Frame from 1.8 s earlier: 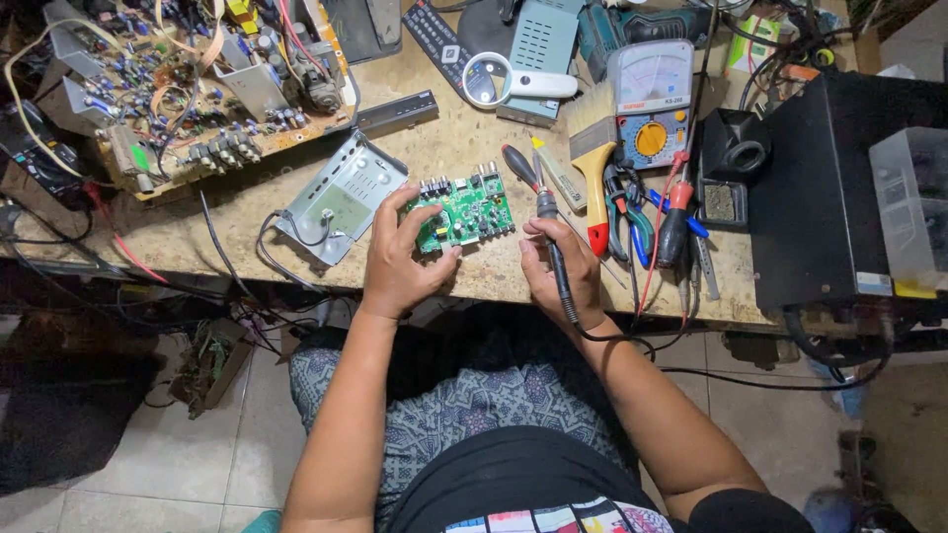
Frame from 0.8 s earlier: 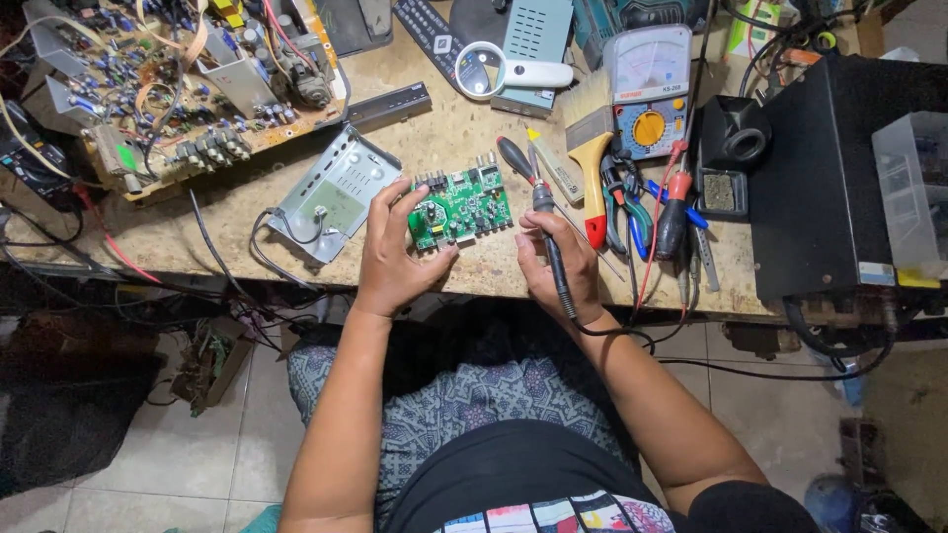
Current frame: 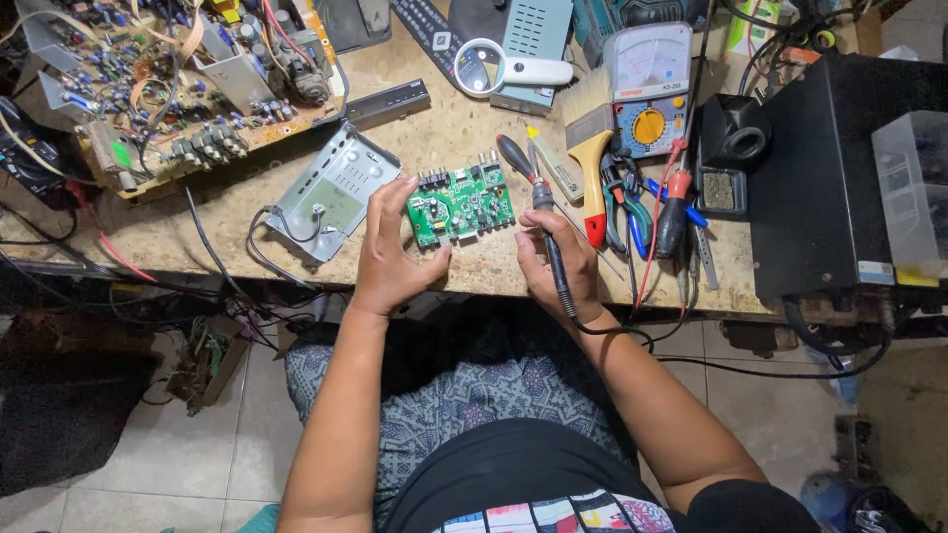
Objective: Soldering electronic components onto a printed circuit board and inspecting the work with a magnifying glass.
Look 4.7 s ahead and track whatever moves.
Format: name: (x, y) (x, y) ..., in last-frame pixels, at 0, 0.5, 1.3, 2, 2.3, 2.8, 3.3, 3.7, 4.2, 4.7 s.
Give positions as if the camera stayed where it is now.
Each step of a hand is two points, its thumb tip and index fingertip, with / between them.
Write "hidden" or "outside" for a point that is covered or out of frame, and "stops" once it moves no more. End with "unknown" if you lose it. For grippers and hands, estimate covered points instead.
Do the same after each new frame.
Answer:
right hand: (520, 234)/(528, 216) (521, 235)/(529, 215) (520, 236)/(531, 214) (541, 240)/(548, 216) (550, 238)/(548, 231) (529, 222)/(527, 219) (518, 234)/(517, 227) stops

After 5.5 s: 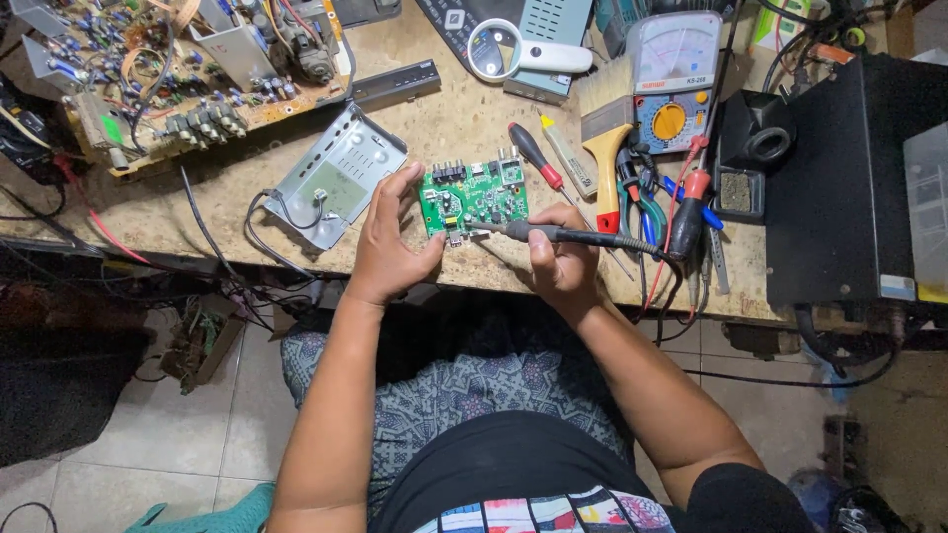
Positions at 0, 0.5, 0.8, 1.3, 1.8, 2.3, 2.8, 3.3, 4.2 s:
small green circuit board: (474, 197) (482, 202) (482, 202) (482, 202) (481, 196) (467, 189) (462, 176) stops
soldering iron with black handle: (554, 232) (794, 262) (836, 233) (779, 171) (785, 158) stops
left hand: (442, 238)/(415, 167) (449, 244)/(420, 170) (449, 246)/(417, 169) (451, 246)/(420, 171) (448, 237)/(421, 166) (441, 230)/(410, 164) (436, 216)/(402, 156) (432, 214)/(391, 154) (418, 193)/(393, 165)
right hand: (537, 232)/(536, 225) (782, 250)/(784, 237) (813, 221)/(824, 205) (756, 162)/(782, 143) (673, 230)/(691, 201) (519, 157)/(509, 135) (510, 142)/(502, 122) (511, 142)/(503, 120) (508, 135)/(503, 111)

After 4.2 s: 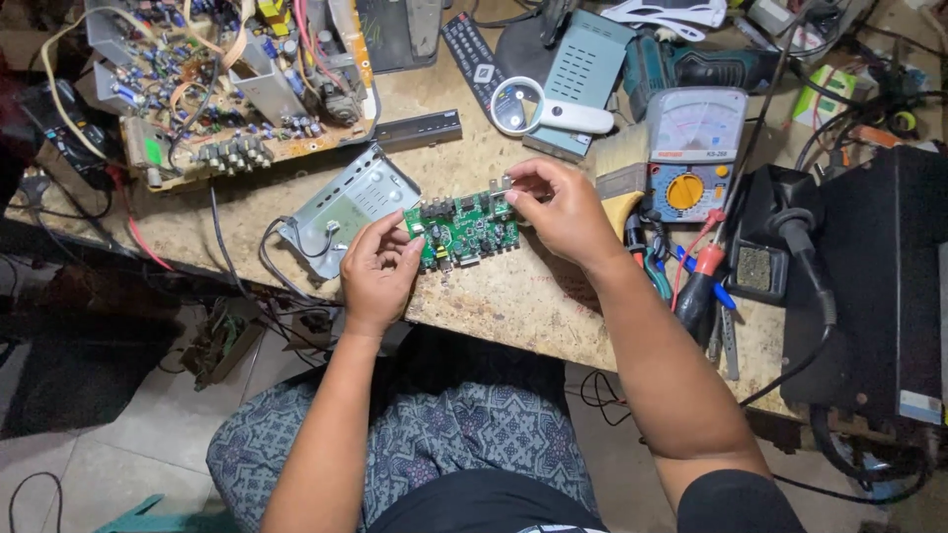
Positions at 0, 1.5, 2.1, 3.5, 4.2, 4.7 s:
small green circuit board: (462, 230) (461, 250) (464, 243) (464, 243) (466, 249) (448, 241)
white magnifying glass: (544, 111) (544, 111) (544, 111) (544, 111) (544, 109) (482, 212)
left hand: (419, 240)/(398, 211) (419, 245)/(404, 219) (421, 245)/(404, 219) (423, 243)/(402, 221) (426, 249)/(408, 228) (409, 238)/(387, 214)
right hand: (512, 195)/(509, 171) (511, 213)/(512, 215) (509, 197)/(509, 196) (510, 200)/(514, 175) (557, 121)/(554, 98) (499, 243)/(489, 208)

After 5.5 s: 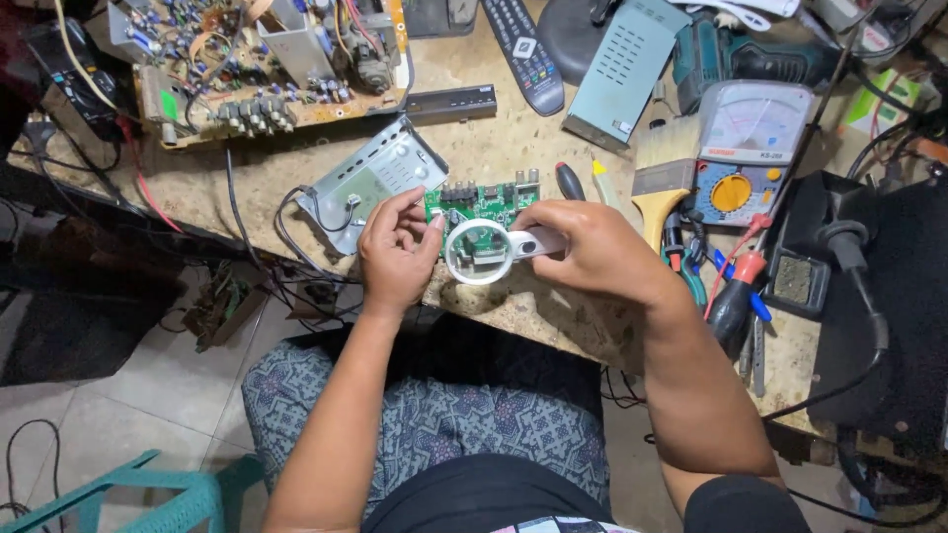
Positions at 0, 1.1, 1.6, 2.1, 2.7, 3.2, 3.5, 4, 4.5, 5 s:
white magnifying glass: (514, 246) (505, 238) (507, 235) (510, 223) (521, 221) (553, 204) (546, 207) (544, 209) (542, 205) (528, 215)
right hand: (540, 263)/(517, 232) (530, 253)/(510, 221) (529, 251)/(511, 219) (530, 244)/(514, 209) (541, 241)/(526, 205) (575, 227)/(559, 189) (572, 231)/(555, 193) (570, 234)/(551, 197) (564, 230)/(550, 192) (551, 232)/(535, 198)

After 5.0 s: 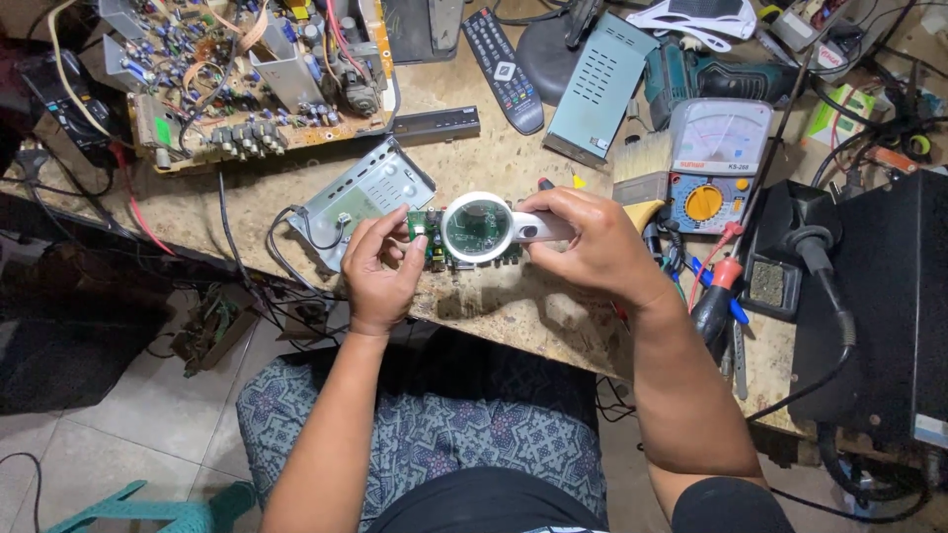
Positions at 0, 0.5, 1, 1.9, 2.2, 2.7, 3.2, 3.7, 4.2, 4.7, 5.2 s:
small green circuit board: (462, 238) (462, 239) (463, 237) (463, 238) (466, 235) (465, 235) (466, 224) (469, 221) (465, 224) (441, 224) (441, 220)
white magnifying glass: (512, 227) (501, 236) (498, 237) (497, 238) (497, 242) (496, 238) (503, 230) (504, 228) (522, 212) (518, 217) (509, 222)
left hand: (423, 236)/(406, 207) (423, 236)/(405, 208) (419, 238)/(403, 209) (423, 239)/(406, 208) (422, 244)/(405, 205) (429, 237)/(421, 218) (435, 252)/(428, 226) (435, 245)/(428, 230) (428, 243)/(419, 234) (402, 223)/(395, 216) (396, 223)/(392, 215)
right hand: (535, 242)/(519, 211) (521, 252)/(506, 220) (517, 256)/(501, 222) (517, 256)/(501, 224) (514, 258)/(501, 226) (517, 257)/(503, 225) (518, 251)/(505, 215) (519, 249)/(507, 213) (527, 236)/(522, 198) (524, 239)/(520, 205) (516, 245)/(510, 210)

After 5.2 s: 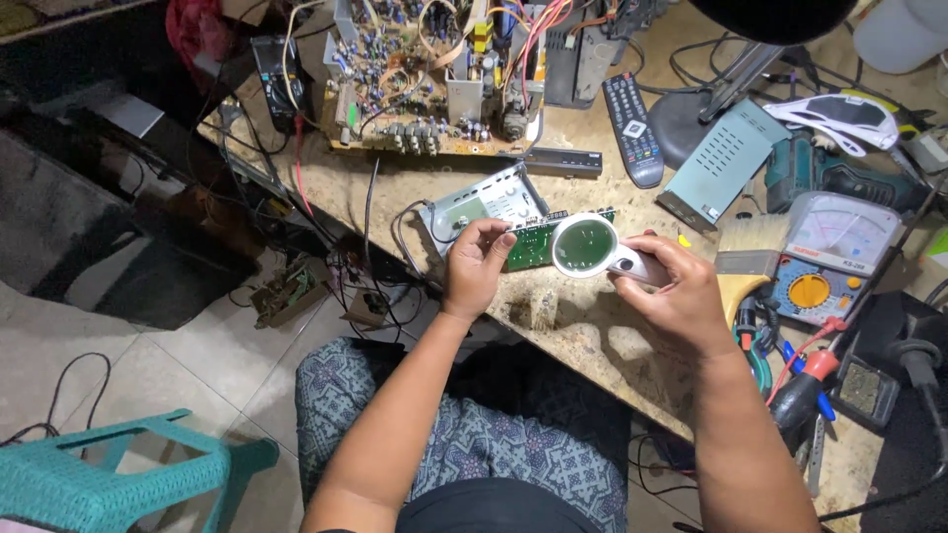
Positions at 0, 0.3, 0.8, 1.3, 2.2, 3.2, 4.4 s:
white magnifying glass: (616, 258) (614, 256) (613, 257) (640, 240) (594, 269) (608, 258) (603, 262)
left hand: (513, 234)/(510, 226) (516, 240)/(514, 218) (514, 243)/(514, 207) (517, 249)/(514, 214) (517, 244)/(514, 211) (522, 246)/(519, 216) (522, 245)/(520, 218)
right hand: (617, 280)/(621, 247) (619, 281)/(622, 247) (619, 280)/(621, 247) (640, 262)/(653, 229) (609, 290)/(604, 258) (613, 279)/(614, 246) (609, 283)/(610, 250)

